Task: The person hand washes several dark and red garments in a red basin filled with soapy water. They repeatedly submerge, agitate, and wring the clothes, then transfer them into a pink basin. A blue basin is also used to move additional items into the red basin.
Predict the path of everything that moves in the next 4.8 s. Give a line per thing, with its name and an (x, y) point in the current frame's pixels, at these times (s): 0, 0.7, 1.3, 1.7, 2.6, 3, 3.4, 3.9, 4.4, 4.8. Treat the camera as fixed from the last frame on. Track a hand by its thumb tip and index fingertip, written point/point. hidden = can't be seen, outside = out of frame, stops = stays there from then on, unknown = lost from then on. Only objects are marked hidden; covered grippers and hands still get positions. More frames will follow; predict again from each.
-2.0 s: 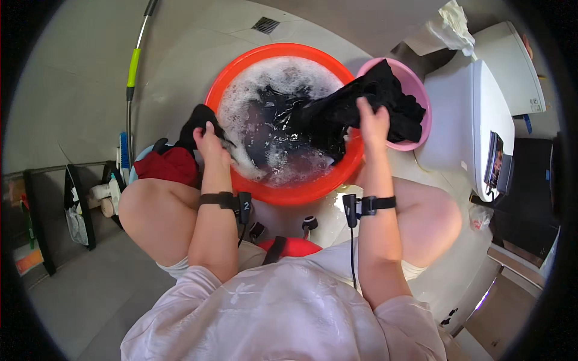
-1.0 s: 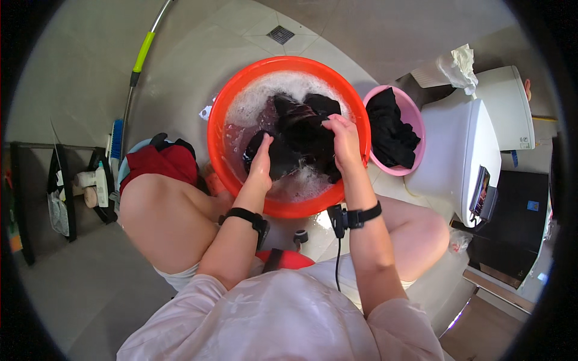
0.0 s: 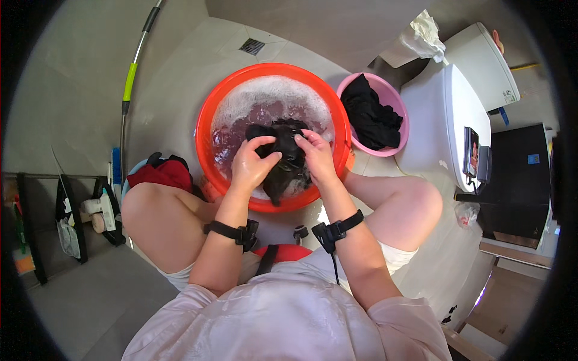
long black garment: (283, 155) (277, 155) (276, 154) (285, 162) (275, 148) (256, 97) (278, 135) (261, 93) (217, 89) (225, 114)
left hand: (272, 153)/(268, 141) (255, 159)/(241, 153) (253, 144)/(265, 140) (274, 155)/(280, 151) (276, 124)/(272, 112) unknown
right hand: (298, 137)/(294, 133) (291, 159)/(298, 151) (291, 163)/(288, 170) (299, 158)/(294, 165) (265, 181)/(296, 126) (275, 112)/(279, 88) outside (262, 151)/(292, 110) (264, 149)/(278, 130) (240, 109)/(245, 62)

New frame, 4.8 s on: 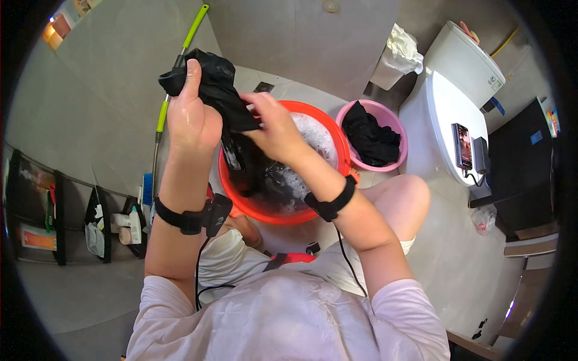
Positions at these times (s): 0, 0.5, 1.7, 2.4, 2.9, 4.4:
long black garment: (233, 126) (262, 134) (262, 156) (270, 164) (277, 163) (278, 173)
left hand: (188, 64)/(201, 61) (238, 130)/(243, 102) (265, 123)/(243, 95) (231, 125)/(227, 111) (250, 149)/(240, 110) (230, 140)/(235, 141)
right hand: (244, 125)/(244, 95) (285, 76)/(278, 94) (261, 64)/(253, 70) (300, 132)/(301, 110) (301, 138)/(303, 124) (310, 151)/(308, 135)

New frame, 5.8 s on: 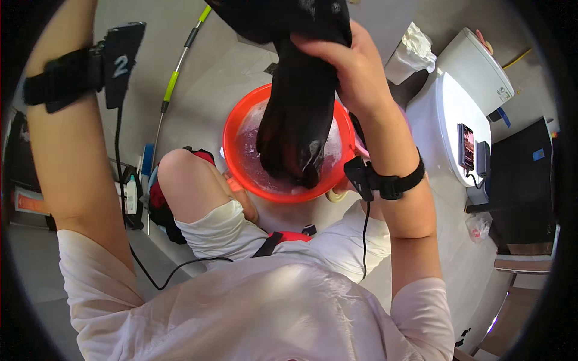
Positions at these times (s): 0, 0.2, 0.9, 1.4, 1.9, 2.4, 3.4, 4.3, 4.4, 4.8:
long black garment: (300, 81) (272, 71) (294, 161) (290, 165) (273, 131) (297, 155) (280, 147) (293, 153) (291, 149) (287, 169)
right hand: (295, 51)/(290, 29) (277, 116)/(262, 82) (321, 137)/(327, 122) (306, 150)/(303, 145) (260, 149)/(269, 125) (305, 119)/(312, 124) (292, 141)/(283, 128) (298, 112)/(302, 123) (311, 115)/(317, 120) (299, 153)/(293, 151)

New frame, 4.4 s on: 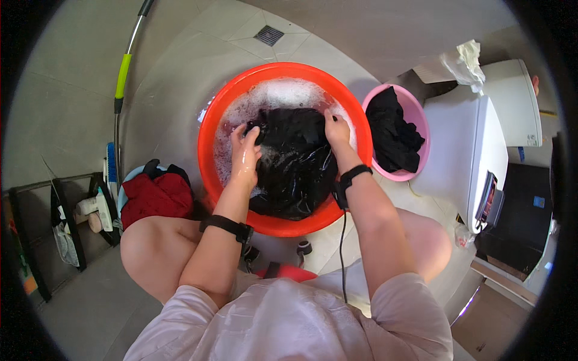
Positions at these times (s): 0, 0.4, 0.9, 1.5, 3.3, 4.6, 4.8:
long black garment: (291, 162) (284, 182) (271, 173) (278, 193) (272, 191) (270, 173) (263, 169)
left hand: (258, 130)/(247, 129) (268, 139)/(256, 139) (253, 119)/(267, 125) (263, 127)/(273, 127) (277, 145)/(276, 134) (250, 119)/(268, 125) (260, 125)/(285, 124)
right hand: (320, 112)/(324, 115) (298, 156)/(290, 150) (292, 202)/(284, 190) (271, 131)/(280, 128) (261, 143)/(277, 128) (286, 211)/(279, 211) (253, 188)/(264, 161)

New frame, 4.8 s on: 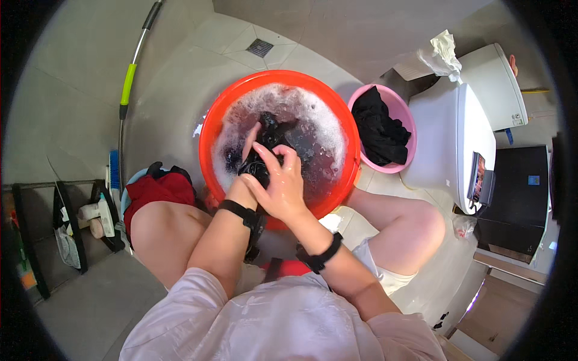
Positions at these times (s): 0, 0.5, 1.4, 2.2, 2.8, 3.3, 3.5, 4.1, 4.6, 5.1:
long black garment: (259, 161) (283, 166) (286, 173) (283, 144) (296, 169) (279, 166) (288, 165) (290, 165) (277, 172) (277, 159)
left hand: (256, 124)/(277, 122) (264, 130)/(268, 131) (282, 148)/(285, 119) (217, 121)/(222, 106) (266, 175)/(247, 154) (248, 135)/(271, 143) (264, 144)/(272, 148) (269, 141)/(264, 133) (266, 159)/(251, 151) (257, 146)/(272, 143)
right hand: (251, 175)/(260, 149) (288, 115)/(297, 122) (303, 152)/(296, 131) (337, 160)/(334, 134) (285, 173)/(273, 150) (285, 173)/(272, 159) (269, 198)/(260, 180) (297, 123)/(302, 121) (288, 156)/(283, 144) (249, 189)/(250, 170)

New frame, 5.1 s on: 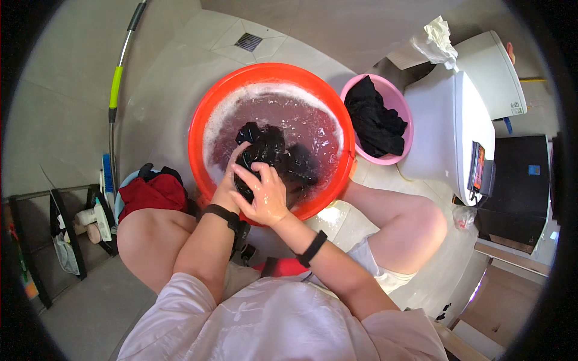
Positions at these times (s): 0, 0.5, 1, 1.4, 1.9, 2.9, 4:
long black garment: (266, 155) (274, 159) (274, 162) (294, 163) (282, 166) (281, 152) (270, 157)
left hand: (247, 142)/(262, 138) (251, 135)/(241, 131) (260, 171)/(245, 158) (292, 171)/(297, 148) (235, 138)/(275, 144) (298, 166)/(293, 159) (242, 132)/(274, 134)
right hand: (238, 188)/(238, 168) (287, 135)/(293, 117) (284, 181)/(290, 167) (306, 129)/(291, 134) (297, 151)/(276, 140) (277, 135)/(289, 114) (271, 198)/(254, 184)

